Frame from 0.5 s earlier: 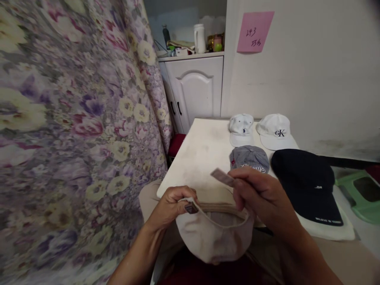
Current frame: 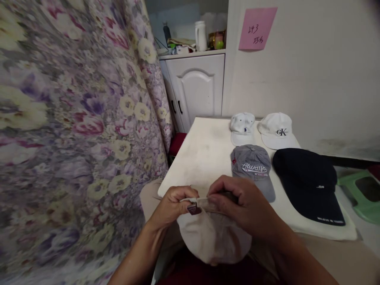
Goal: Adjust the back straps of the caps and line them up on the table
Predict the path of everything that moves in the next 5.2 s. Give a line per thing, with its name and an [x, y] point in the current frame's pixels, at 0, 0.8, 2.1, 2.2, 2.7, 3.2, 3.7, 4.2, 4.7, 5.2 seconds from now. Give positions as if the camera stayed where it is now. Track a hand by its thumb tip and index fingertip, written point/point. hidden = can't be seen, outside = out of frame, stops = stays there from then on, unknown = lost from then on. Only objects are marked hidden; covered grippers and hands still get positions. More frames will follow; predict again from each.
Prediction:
beige baseball cap: [214, 231] [217, 231] [218, 232] [218, 232] [218, 233] [219, 233] [220, 233] [222, 234] stops
left hand: [191, 204]/[195, 207] [199, 204]/[200, 203] [202, 200]/[200, 202] [203, 200]/[201, 202] [204, 200]/[202, 205] [207, 200]/[202, 205] [211, 201]/[202, 208] [215, 202]/[202, 211] [217, 204]/[202, 212] [218, 205]/[201, 212]
right hand: [210, 197]/[209, 203] [213, 199]/[212, 204] [212, 205]/[211, 209] [211, 205]/[210, 208] [214, 205]/[213, 203] [217, 203]/[220, 205] [220, 205]/[223, 208] [222, 208]/[226, 212] [222, 210]/[227, 212] [221, 212]/[227, 214]

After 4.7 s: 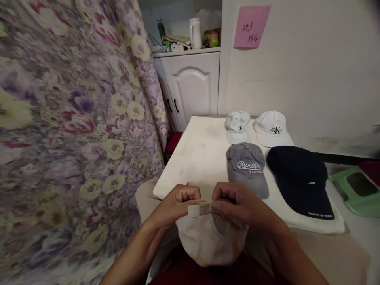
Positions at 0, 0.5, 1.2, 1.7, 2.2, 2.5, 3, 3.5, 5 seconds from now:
beige baseball cap: [211, 233] [211, 234] [210, 233] [211, 235] [214, 235] [216, 236] [217, 235] [216, 229] [196, 207]
left hand: [207, 202]/[192, 211] [208, 203]/[191, 211] [205, 203]/[191, 212] [209, 205]/[194, 213] [212, 201]/[195, 211] [214, 202]/[196, 212] [216, 199]/[200, 211] [206, 195]/[197, 208] [196, 178]/[188, 190]
right hand: [211, 208]/[217, 210] [210, 211]/[216, 213] [211, 211]/[215, 212] [212, 211]/[214, 214] [206, 213]/[213, 210] [208, 212]/[214, 212] [209, 215]/[219, 210] [213, 204]/[216, 203] [195, 187]/[199, 187]

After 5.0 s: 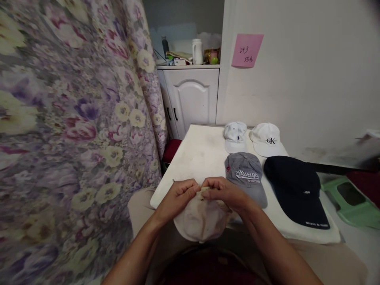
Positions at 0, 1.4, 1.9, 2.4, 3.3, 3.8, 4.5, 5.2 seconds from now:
left hand: [201, 186]/[193, 198] [198, 204]/[198, 192] [199, 207]/[197, 204] [197, 204]/[196, 202] [198, 202]/[195, 202] [199, 201]/[197, 201] [199, 202]/[197, 202] [198, 201]/[195, 204]
right hand: [201, 196]/[203, 196] [203, 198]/[206, 198] [200, 202]/[202, 200] [197, 200]/[194, 194] [197, 196]/[201, 199] [199, 197]/[199, 198] [201, 196]/[204, 197] [202, 196]/[199, 196]

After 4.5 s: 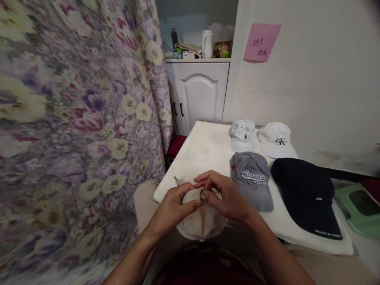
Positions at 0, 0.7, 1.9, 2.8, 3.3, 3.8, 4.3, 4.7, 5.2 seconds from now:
left hand: [203, 201]/[200, 200] [202, 200]/[198, 202] [205, 203]/[206, 189] stops

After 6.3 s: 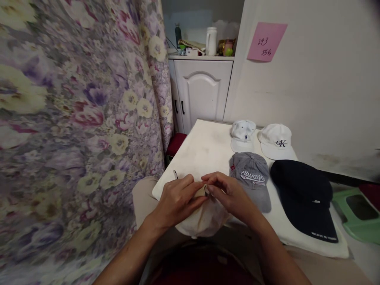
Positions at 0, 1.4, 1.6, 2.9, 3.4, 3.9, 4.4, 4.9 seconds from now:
beige baseball cap: [202, 215] [205, 216] [204, 216] [205, 216] [204, 215] [197, 207] [199, 210] [202, 210]
left hand: [205, 196]/[205, 186] [210, 201]/[207, 187] [209, 200]/[207, 186] [211, 200]/[208, 186] [209, 201]/[207, 187] [195, 180]/[196, 182] [201, 190]/[196, 190] [192, 187]/[201, 187]
right hand: [208, 189]/[208, 190] [209, 192]/[211, 188] [212, 190]/[211, 188] [213, 193]/[211, 183] [213, 193]/[211, 184] [210, 196]/[208, 184] [210, 194]/[209, 185] [210, 196]/[210, 189]

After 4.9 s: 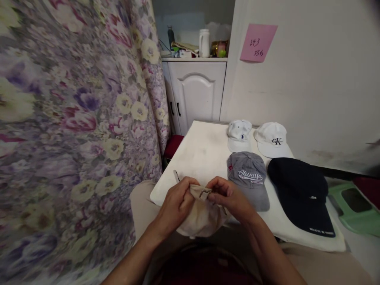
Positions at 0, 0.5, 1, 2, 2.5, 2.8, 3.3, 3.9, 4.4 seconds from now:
left hand: [190, 190]/[199, 189] [204, 183]/[202, 191] [204, 182]/[201, 190] [203, 181]/[202, 188] [204, 182]/[201, 189] [204, 183]/[202, 192] stops
right hand: [208, 198]/[208, 191] [210, 194]/[211, 188] [210, 192]/[208, 187] [210, 190]/[208, 185] [210, 189]/[208, 185] [209, 191]/[210, 187] [209, 192]/[206, 186] [209, 193]/[209, 186] [210, 195]/[209, 189]

